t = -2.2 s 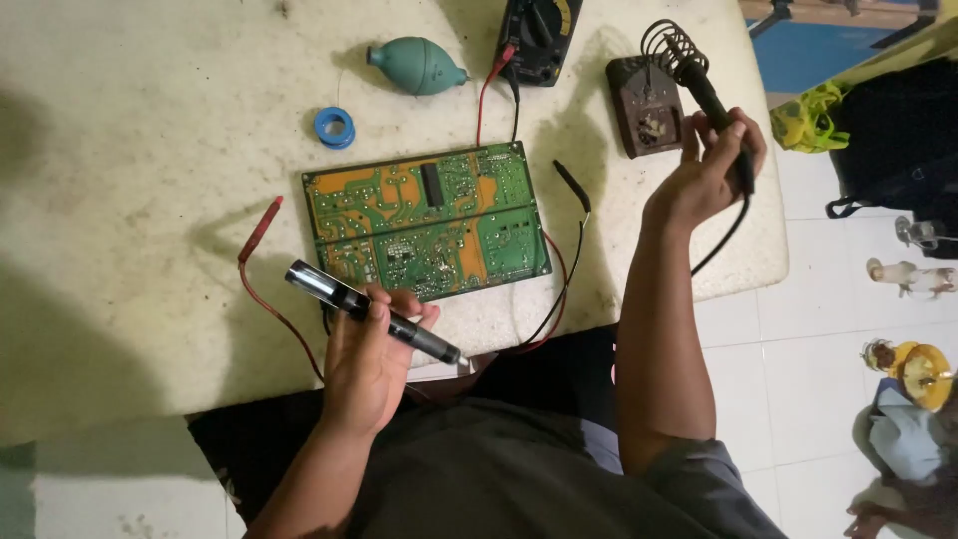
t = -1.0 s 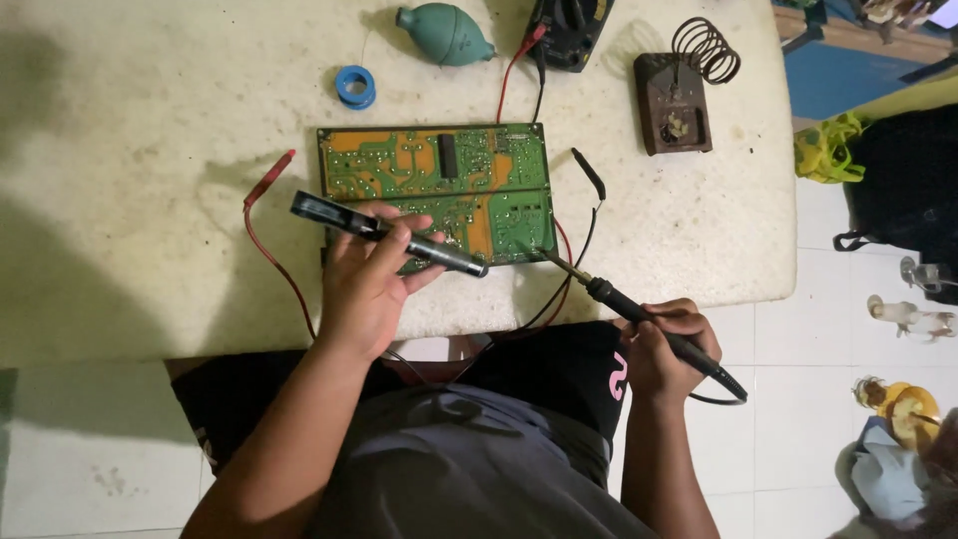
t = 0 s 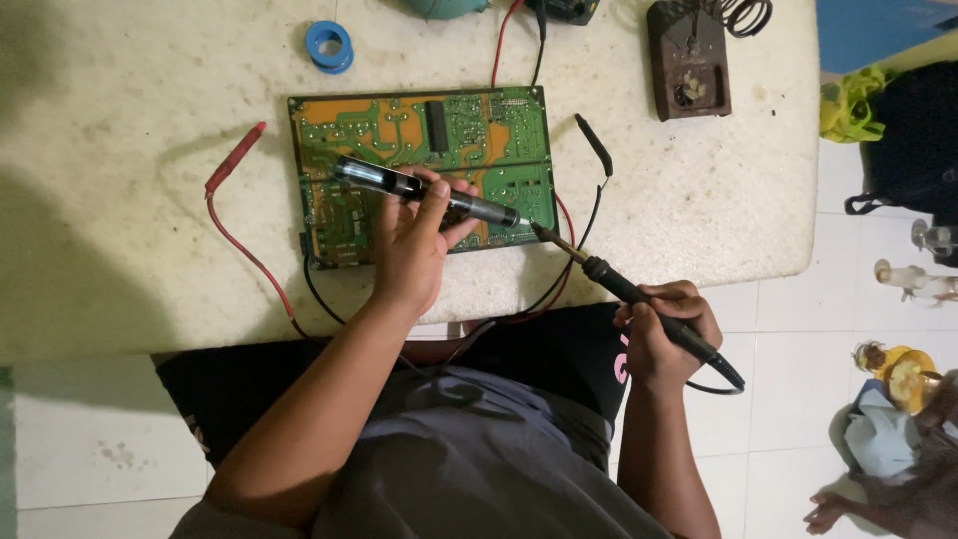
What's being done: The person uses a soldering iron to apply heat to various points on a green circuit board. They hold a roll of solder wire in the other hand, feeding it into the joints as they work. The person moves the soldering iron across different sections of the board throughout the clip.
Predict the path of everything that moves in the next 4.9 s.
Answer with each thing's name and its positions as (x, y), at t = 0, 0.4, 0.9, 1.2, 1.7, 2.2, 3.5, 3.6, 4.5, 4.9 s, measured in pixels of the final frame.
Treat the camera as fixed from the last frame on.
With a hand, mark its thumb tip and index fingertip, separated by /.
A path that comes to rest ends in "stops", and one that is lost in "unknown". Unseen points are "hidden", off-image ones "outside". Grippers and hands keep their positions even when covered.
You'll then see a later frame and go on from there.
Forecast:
black soldering iron: (626, 290) (626, 291) (634, 289) (632, 285) (635, 281) (627, 290) (596, 283) (597, 283) (629, 278) (627, 276)
black desoldering pump: (428, 195) (428, 187) (380, 284) (388, 288) (397, 278) (396, 280) (393, 216) (392, 216) (416, 304) (419, 305)
left hand: (440, 186)/(434, 183) (443, 180)/(437, 180) (298, 318)/(407, 306) (340, 321)/(429, 301) (412, 277)/(403, 258) (436, 286)/(427, 273) (412, 212)/(405, 206) (409, 212)/(401, 206) (426, 319)/(452, 308) (428, 305)/(441, 308)
right hand: (636, 304)/(654, 312) (635, 303)/(651, 311) (645, 306)/(663, 312) (643, 305)/(662, 309) (647, 299)/(665, 307) (648, 309)/(659, 304) (605, 296)/(624, 300) (605, 296)/(624, 300) (639, 295)/(662, 303) (638, 295)/(658, 301)

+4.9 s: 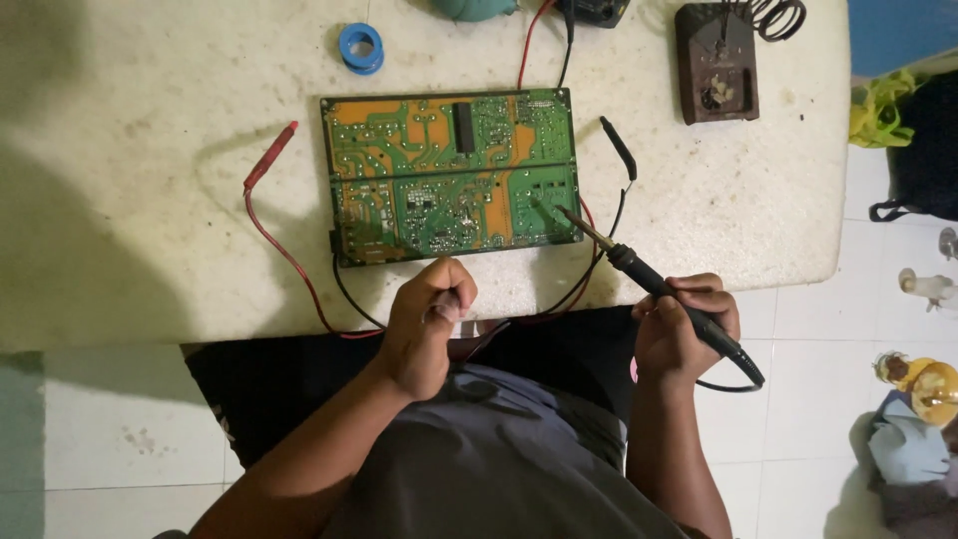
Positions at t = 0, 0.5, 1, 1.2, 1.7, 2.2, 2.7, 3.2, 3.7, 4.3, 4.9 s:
black soldering iron: (650, 280) (633, 275) (621, 263) (620, 262) (633, 265) (647, 268) (645, 268) (658, 269) (651, 277) stops
black desoldering pump: (446, 304) (393, 279) (422, 195) (427, 187) (408, 207) (439, 332) (464, 321) (443, 305) (414, 229) (489, 176) (508, 173)
left hand: (455, 304)/(467, 308) (423, 290)/(422, 272) (443, 198)/(433, 185) (446, 189)/(434, 177) (443, 212)/(433, 208) (437, 386)/(455, 342) (485, 333)/(475, 329) (464, 309)/(466, 313) (449, 236)/(435, 218) (515, 177)/(497, 170) (537, 176)/(522, 173)
right hand: (661, 299)/(681, 306) (642, 288)/(662, 294) (625, 274)/(645, 280) (625, 274)/(645, 280) (644, 277)/(665, 285) (658, 286)/(680, 297) (656, 286)/(679, 296) (668, 285)/(688, 298) (653, 289)/(667, 304) stops

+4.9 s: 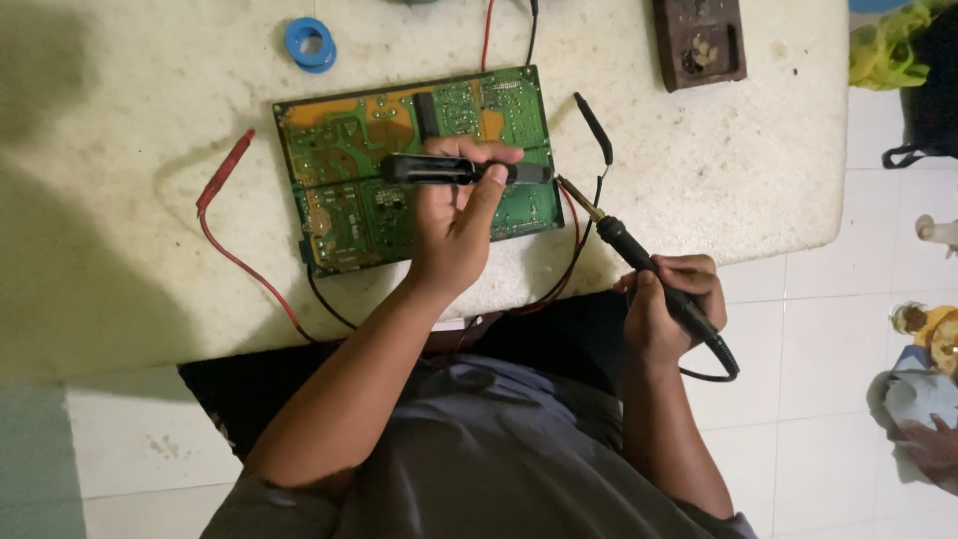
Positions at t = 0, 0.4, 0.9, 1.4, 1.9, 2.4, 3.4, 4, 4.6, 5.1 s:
black soldering iron: (638, 259) (648, 268) (635, 263) (635, 261) (619, 261) (594, 236) (596, 235) (598, 237) (596, 234) (610, 238)
black desoldering pump: (465, 172) (377, 321) (407, 324) (400, 307) (369, 292) (356, 220) (387, 183) (386, 322) (396, 287) (408, 295)
left hand: (497, 173)/(480, 171) (424, 348)/(424, 328) (428, 334)/(429, 341) (414, 301)/(432, 323) (417, 305)/(402, 287) (383, 218)/(378, 205) (419, 178)/(413, 173) (446, 334)/(429, 327) (402, 298)/(432, 301) (430, 301)/(440, 297)
right hand: (645, 271)/(659, 282) (660, 285)/(676, 297) (645, 281)/(664, 292) (642, 279)/(662, 291) (644, 282)/(645, 278) (603, 247)/(619, 249) (609, 248)/(621, 247) (608, 250)/(622, 250) (603, 248)/(620, 253) (619, 253)/(632, 258)

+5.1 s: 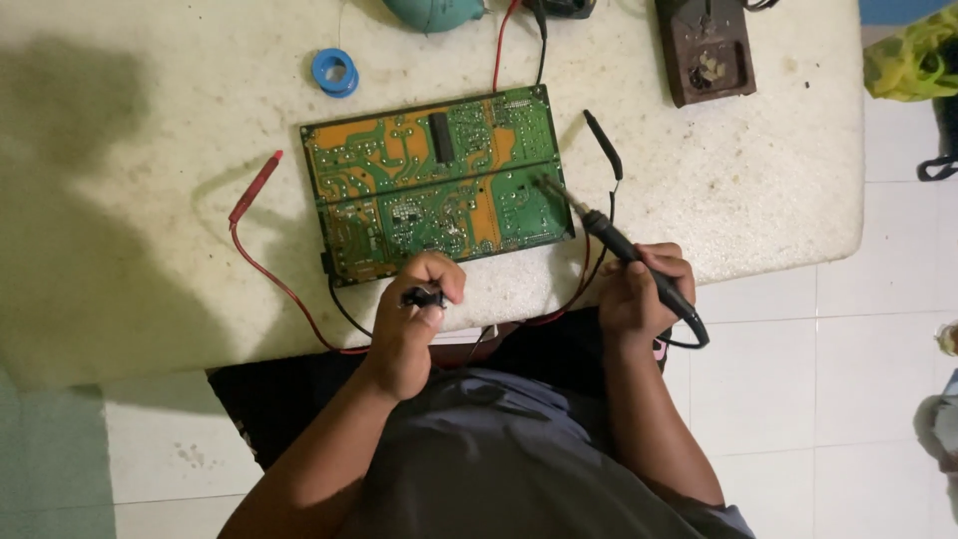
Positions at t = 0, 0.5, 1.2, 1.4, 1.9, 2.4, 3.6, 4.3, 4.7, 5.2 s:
black desoldering pump: (422, 298) (398, 238) (436, 286) (439, 325) (428, 305) (445, 311) (437, 189) (484, 151) (479, 157) (410, 342)
left hand: (442, 303)/(453, 301) (435, 243)/(414, 225) (460, 294)/(462, 311) (449, 326)/(452, 345) (432, 312)/(455, 323) (456, 316)/(449, 296) (457, 189)/(445, 172) (503, 152)/(488, 140) (498, 156)/(488, 143) (440, 357)/(443, 351)

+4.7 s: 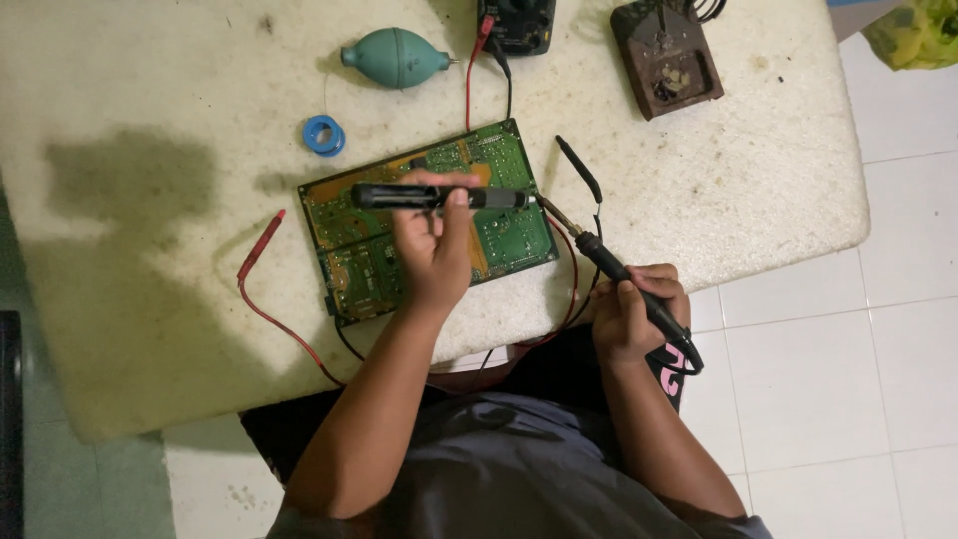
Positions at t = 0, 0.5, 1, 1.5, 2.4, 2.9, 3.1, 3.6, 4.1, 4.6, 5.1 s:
black soldering iron: (614, 269) (613, 272) (611, 270) (612, 273) (626, 289) (628, 291) (629, 292) (630, 291) (630, 292) (630, 288) (636, 282)
black desoldering pump: (442, 196) (391, 375) (398, 370) (385, 358) (381, 305) (423, 256) (426, 254) (438, 248) (444, 245) (435, 247) (346, 354)
left hand: (459, 193)/(447, 182) (416, 388)/(427, 381) (388, 398)/(438, 370) (399, 365)/(416, 359) (405, 302)/(404, 293) (445, 251)/(438, 247) (448, 249)/(443, 243) (464, 245)/(456, 239) (471, 242)/(463, 237) (463, 245)/(460, 242) (350, 378)/(382, 357)
right hand: (621, 279)/(632, 290) (626, 286)/(637, 294) (624, 285)/(638, 293) (626, 288)/(641, 295) (650, 303)/(662, 304) (651, 304)/(663, 307) (648, 305)/(663, 309) (650, 301)/(661, 308) (649, 298)/(661, 307) (650, 296)/(662, 300) (666, 291)/(672, 291)

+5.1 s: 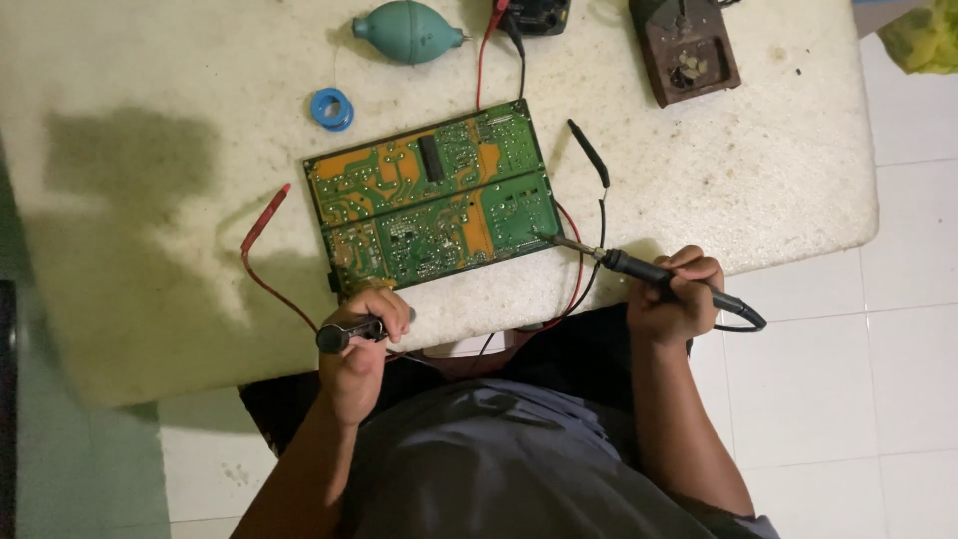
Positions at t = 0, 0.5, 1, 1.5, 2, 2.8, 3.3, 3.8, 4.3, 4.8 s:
black soldering iron: (647, 273) (646, 271) (643, 276) (571, 276) (569, 276) (573, 273) stops
black desoldering pump: (356, 331) (337, 317) (328, 321) (297, 317) (335, 271) (304, 292) (325, 354) (338, 324) (336, 331) (315, 282)
left hand: (360, 354)/(391, 336) (331, 328)/(377, 335) (328, 322)/(364, 330) (328, 310)/(330, 305) (356, 260)/(360, 256) (355, 283)/(358, 287) (293, 389)/(366, 363) (347, 325)/(374, 333) (374, 329)/(361, 321) (336, 274)/(327, 265)
right hand: (677, 282)/(683, 283) (677, 283)/(683, 283) (676, 289)/(683, 286) (589, 286)/(597, 282) (581, 283)/(591, 282) (590, 278)/(598, 278) (590, 279)/(598, 277) (593, 278)/(599, 277) (598, 276)/(603, 274) (583, 273)/(596, 274)

